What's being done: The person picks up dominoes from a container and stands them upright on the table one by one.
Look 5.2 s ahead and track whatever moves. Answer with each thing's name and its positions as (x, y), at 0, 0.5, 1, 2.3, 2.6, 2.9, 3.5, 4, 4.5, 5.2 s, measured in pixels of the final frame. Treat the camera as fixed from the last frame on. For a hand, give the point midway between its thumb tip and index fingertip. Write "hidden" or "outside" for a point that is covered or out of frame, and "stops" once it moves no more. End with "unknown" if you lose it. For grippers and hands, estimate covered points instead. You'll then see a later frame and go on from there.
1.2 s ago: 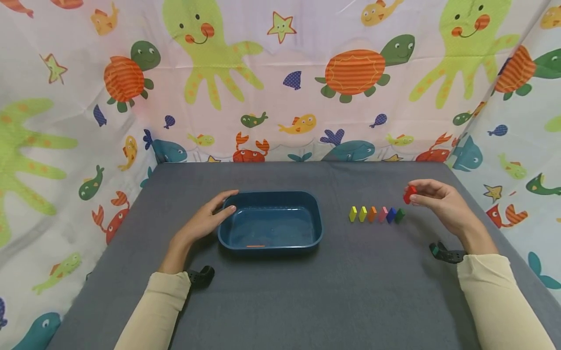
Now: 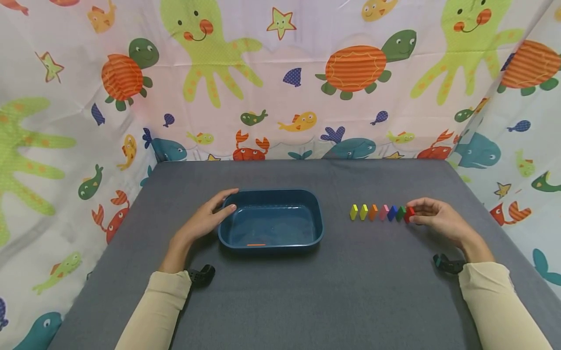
right hand: (407, 211) (410, 205) (375, 189) (264, 241) (258, 247) (252, 246) (251, 247) (257, 241) (258, 238) (262, 238)

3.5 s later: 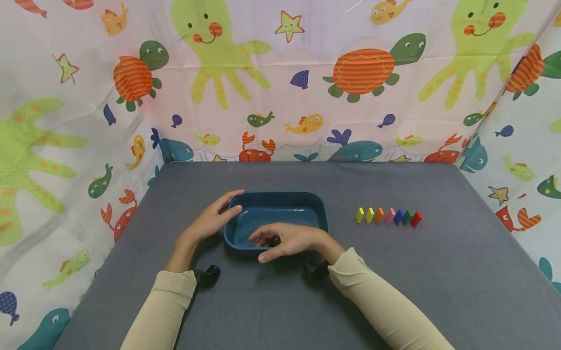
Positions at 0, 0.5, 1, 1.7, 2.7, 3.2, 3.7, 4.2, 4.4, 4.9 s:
orange domino: hidden (261, 246) (264, 244) (266, 243) (309, 220) (358, 204) (417, 201) (431, 214) (428, 219) (427, 220)
right hand: (257, 247) (263, 242) (264, 239) (268, 239) (308, 222) (357, 206) (416, 197) (430, 212) (426, 217) (425, 218)

